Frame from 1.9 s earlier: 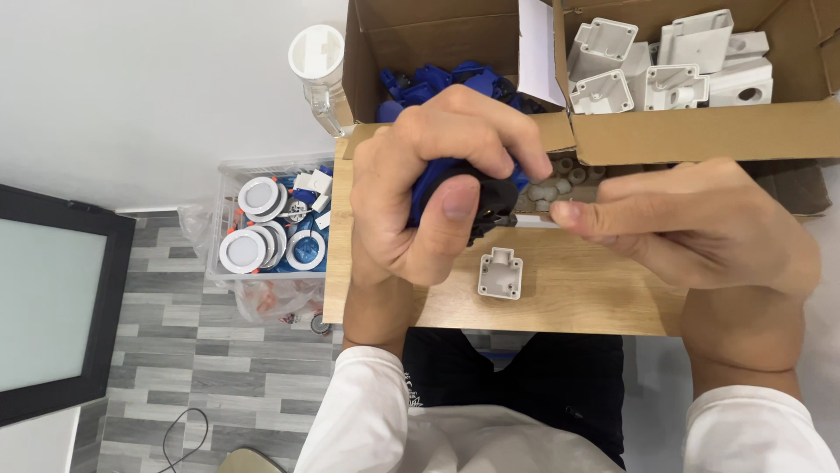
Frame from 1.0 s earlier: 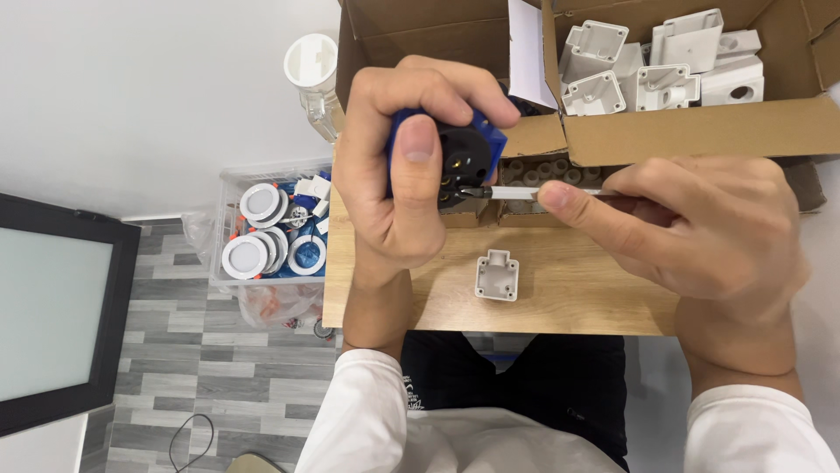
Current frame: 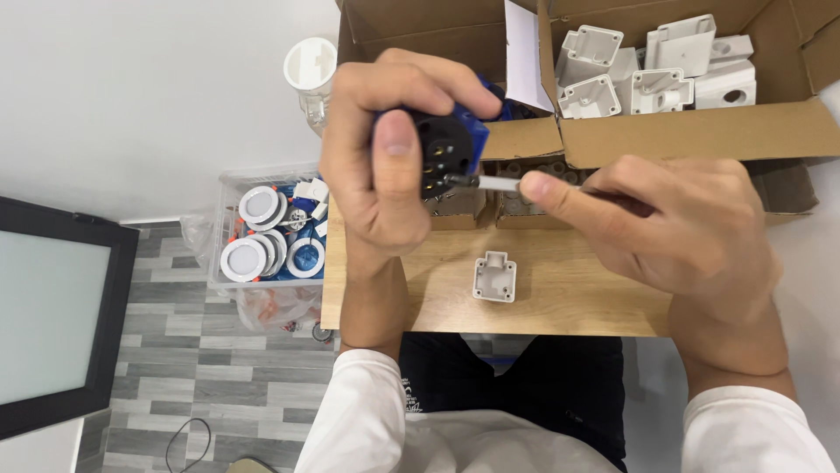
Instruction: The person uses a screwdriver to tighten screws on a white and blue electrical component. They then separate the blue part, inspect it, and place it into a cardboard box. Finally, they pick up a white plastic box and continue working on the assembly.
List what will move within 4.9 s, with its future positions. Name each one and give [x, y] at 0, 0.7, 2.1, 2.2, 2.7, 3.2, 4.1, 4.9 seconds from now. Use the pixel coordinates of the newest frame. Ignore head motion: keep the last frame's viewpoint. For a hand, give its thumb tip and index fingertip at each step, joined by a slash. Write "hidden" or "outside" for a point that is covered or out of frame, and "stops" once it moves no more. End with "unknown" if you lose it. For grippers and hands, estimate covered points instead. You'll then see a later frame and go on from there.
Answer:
blue and black socket with hinged lid: [440, 148] [482, 142] [616, 150] [607, 152] [582, 157] [582, 156] [561, 155] [562, 116]
orange-handled screwdriver: [593, 194] [675, 167] [718, 178] [718, 179] [669, 185] [649, 180] [669, 158] [669, 156]
left hand: [398, 117]/[436, 106] [540, 200]/[472, 72] [560, 192]/[581, 71] [542, 162]/[588, 69] [555, 134]/[623, 91] [562, 133]/[615, 93] [517, 75]/[552, 137] [561, 115]/[570, 70]
right hand: [580, 172]/[532, 182] [636, 156]/[636, 118] [594, 177]/[676, 92] [593, 184]/[673, 94] [577, 172]/[630, 108] [549, 192]/[622, 106] [568, 236]/[596, 110] [558, 210]/[633, 75]

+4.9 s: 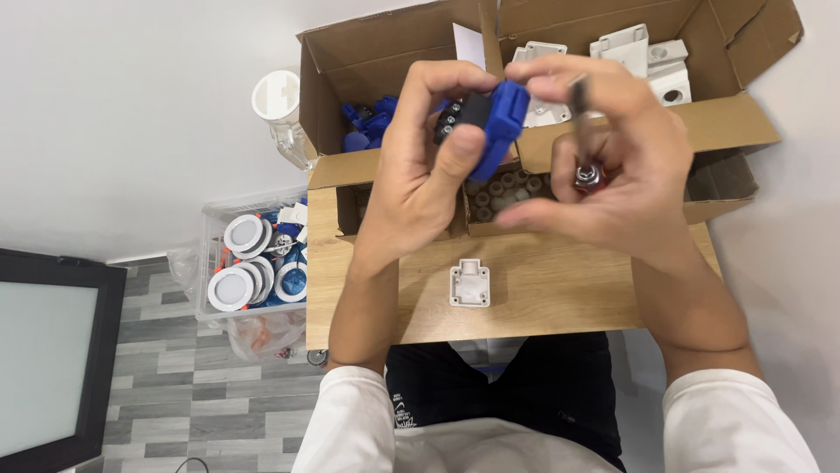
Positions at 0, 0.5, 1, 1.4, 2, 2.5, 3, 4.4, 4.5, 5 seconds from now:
blue and black socket with hinged lid: [486, 129] [479, 140] [493, 158] [490, 153] [493, 155] [496, 155] [504, 155] [513, 161] stops
orange-handled screwdriver: [585, 158] [612, 143] [616, 160] [613, 173] [615, 183] [617, 187] [626, 185] [636, 183] stops
left hand: [472, 129]/[489, 87] [538, 189]/[485, 94] [536, 227]/[494, 86] [506, 178]/[492, 104] [524, 203]/[484, 112] [530, 201]/[487, 114] [535, 214]/[493, 114] [537, 218]/[500, 117] stops
right hand: [497, 214]/[544, 88] [550, 145]/[528, 87] [537, 145]/[540, 112] [531, 147]/[537, 129] [547, 166]/[548, 100] [548, 162]/[549, 99] [559, 152]/[555, 94] [567, 148]/[559, 94] stops

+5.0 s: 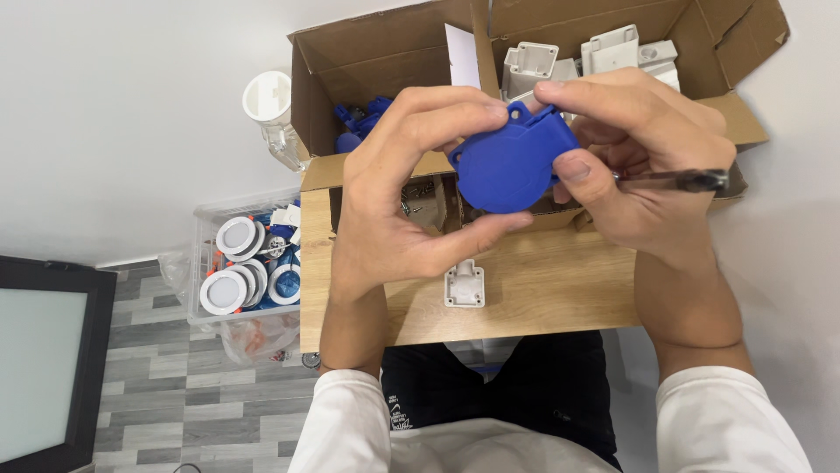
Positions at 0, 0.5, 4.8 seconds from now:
orange-handled screwdriver: [630, 181] [630, 183] [688, 102]
right hand: [564, 147]/[553, 92] [566, 150]/[554, 91] [618, 60]/[640, 91]

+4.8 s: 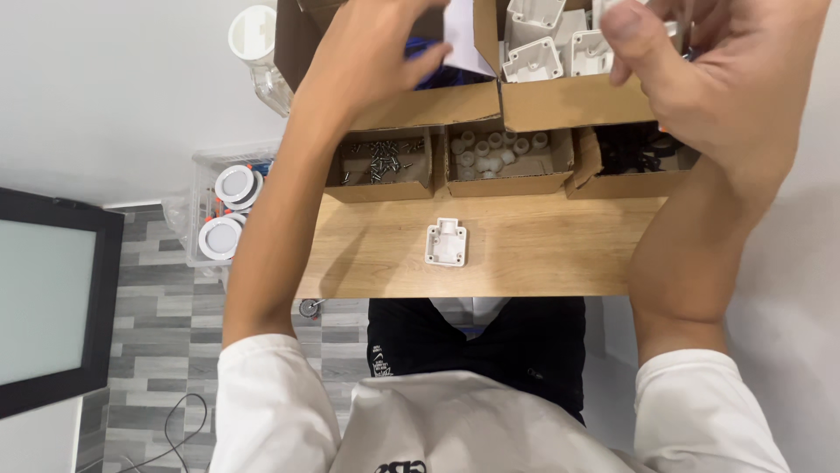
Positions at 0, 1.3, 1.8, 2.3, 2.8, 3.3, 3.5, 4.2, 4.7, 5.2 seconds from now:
orange-handled screwdriver: [686, 47] [566, 235] stops
white plastic housing box: [446, 243] [449, 254] [443, 260] [457, 262] [467, 258] [463, 249] [465, 250] [456, 255] stops
right hand: outside/[639, 34] [530, 229]/[529, 222] [474, 252]/[467, 220] [471, 276]/[468, 224] [471, 279]/[480, 225] [464, 274]/[480, 220] [467, 274]/[484, 224] [458, 287]/[473, 226] [481, 262]/[475, 224] [471, 273]/[474, 224]

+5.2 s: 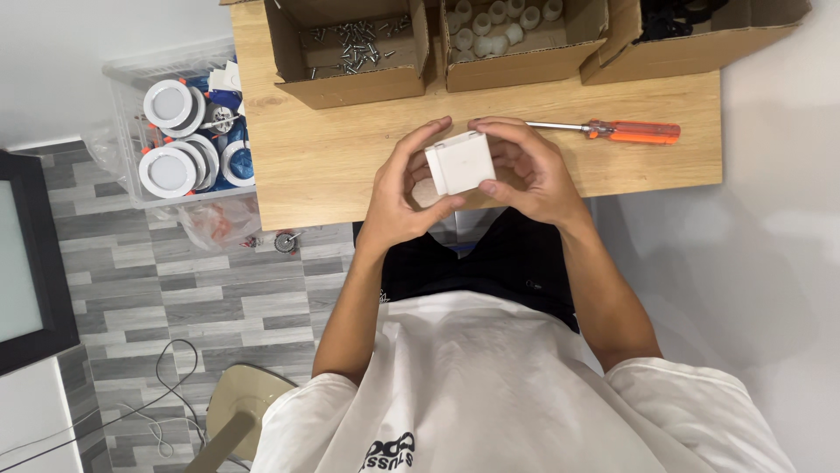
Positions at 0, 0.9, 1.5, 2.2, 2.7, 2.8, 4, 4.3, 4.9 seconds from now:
left hand: [468, 201]/[439, 124] [460, 184]/[433, 123] [457, 179]/[423, 123] [458, 177]/[436, 137] [464, 182]/[450, 146] [465, 183]/[449, 146] [458, 188]/[433, 152] [467, 200]/[441, 129] [463, 201]/[440, 149]
right hand: [477, 185]/[479, 125] [476, 189]/[485, 125] [476, 183]/[486, 115] [473, 190]/[484, 117] [470, 191]/[478, 120] [471, 190]/[479, 118] [469, 200]/[478, 131] [466, 200]/[475, 141] [486, 181]/[487, 118]

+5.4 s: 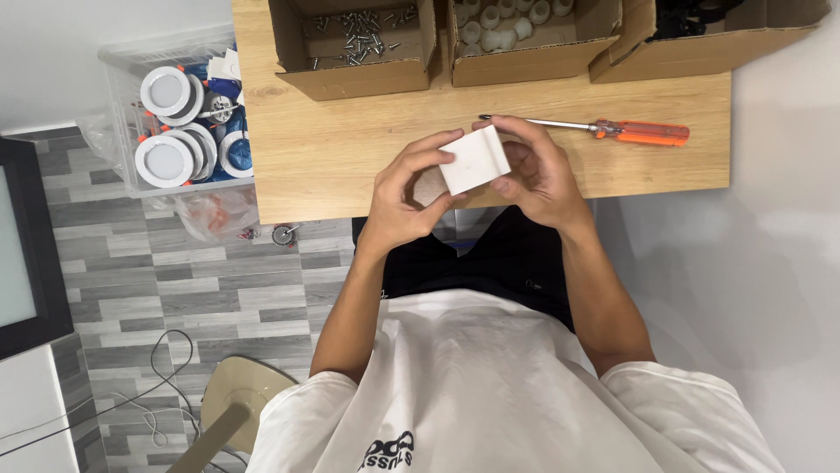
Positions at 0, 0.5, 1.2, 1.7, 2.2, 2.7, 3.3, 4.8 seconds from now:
left hand: [469, 193]/[454, 158] [466, 189]/[455, 160] [467, 183]/[448, 135] [467, 186]/[452, 125] [471, 194]/[456, 137] [474, 206]/[451, 130] [472, 199]/[454, 147] [465, 188]/[459, 157]
right hand: [490, 182]/[494, 119] [488, 186]/[496, 119] [486, 181]/[496, 121] [477, 193]/[492, 131] [483, 195]/[493, 119] [475, 205]/[494, 131] [476, 200]/[491, 121] outside

